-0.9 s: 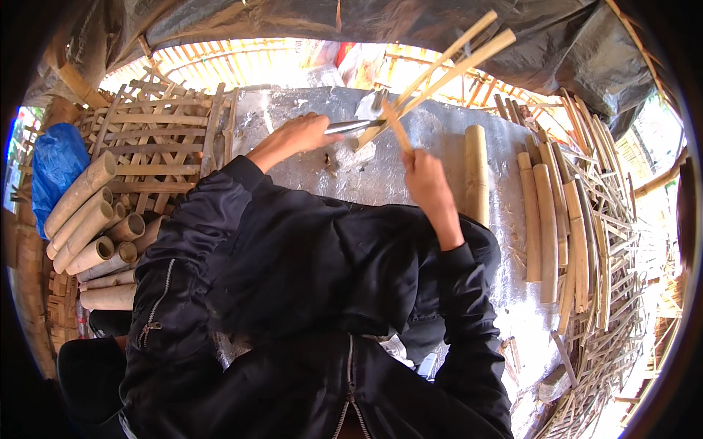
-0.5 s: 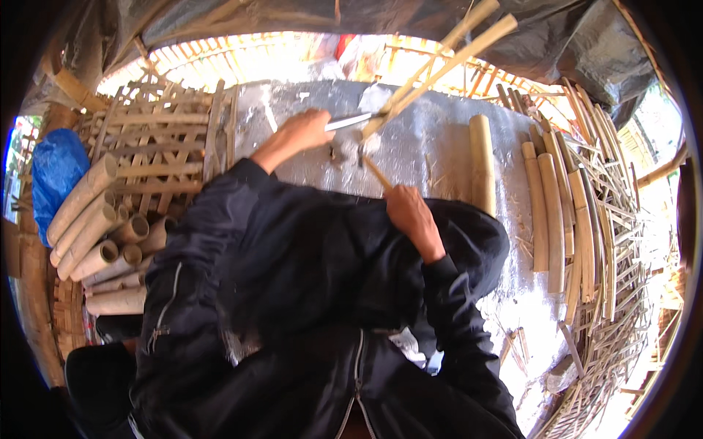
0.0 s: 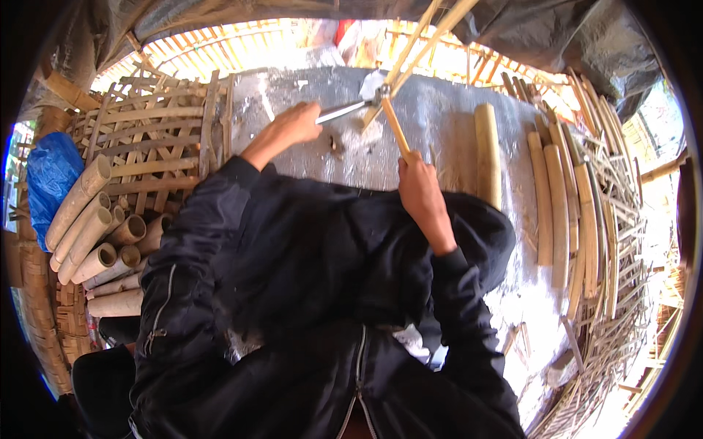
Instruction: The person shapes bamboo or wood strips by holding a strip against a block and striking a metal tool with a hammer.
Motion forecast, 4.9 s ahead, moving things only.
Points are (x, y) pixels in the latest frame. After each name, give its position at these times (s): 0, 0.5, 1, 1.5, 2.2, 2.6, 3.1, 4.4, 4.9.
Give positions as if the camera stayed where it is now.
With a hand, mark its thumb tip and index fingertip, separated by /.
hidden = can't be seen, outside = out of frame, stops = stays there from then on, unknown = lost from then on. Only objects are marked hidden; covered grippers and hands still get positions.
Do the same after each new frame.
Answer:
metal chisel-like blade: (338, 112) (338, 116) (341, 123) (334, 127) (333, 132) (327, 138) (302, 137) (283, 125) (267, 126)
wooden-handled hammer: (397, 128) (394, 123) (392, 114) (395, 110) (385, 133) (412, 85) (397, 150) (329, 182) (329, 182)
wide bamboo strip: (424, 50) (431, 50) (440, 46) (435, 61) (423, 50) (451, 136) (451, 136) (457, 146) (554, 121)
thin bamboo strip: (410, 44) (414, 44) (425, 33) (410, 50) (395, 44) (339, 50) (339, 50) hidden hidden
left hand: (315, 125)/(311, 117) (317, 122)/(313, 115) (321, 133)/(317, 125) (313, 138)/(311, 134) (312, 147)/(309, 142) (304, 151)/(302, 145) (297, 159)/(292, 158) (295, 147)/(284, 156) (277, 147)/(266, 157)
right hand: (403, 161)/(410, 164) (405, 156)/(414, 160) (401, 146)/(414, 151) (402, 150)/(413, 157) (384, 166)/(394, 166) (402, 124)/(411, 133) (392, 171)/(398, 182) (450, 149)/(443, 137) (558, 147)/(559, 132)

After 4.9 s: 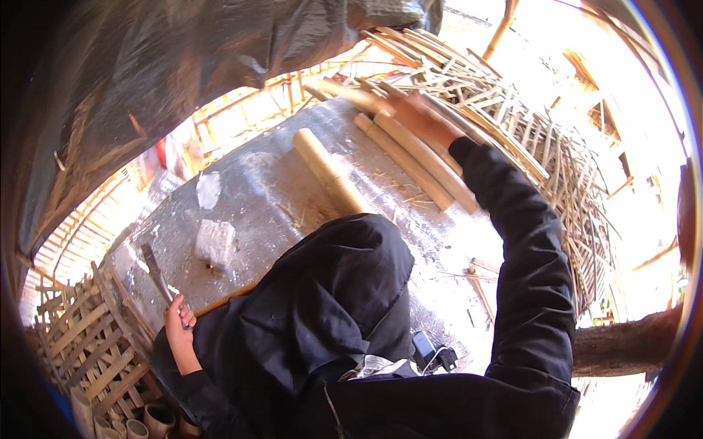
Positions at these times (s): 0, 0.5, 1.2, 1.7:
metal chisel-like blade: (160, 282) (170, 275) (171, 285) (178, 292)
wide bamboo strip: (368, 101) (474, 148) hidden hidden
left hand: (178, 294)/(177, 307) (187, 291)/(183, 304) (191, 290)/(189, 301) (191, 291)/(192, 300)
right hand: (388, 117)/(382, 105) (430, 187)/(429, 178) (286, 286)/(282, 283) (286, 290)/(283, 284)

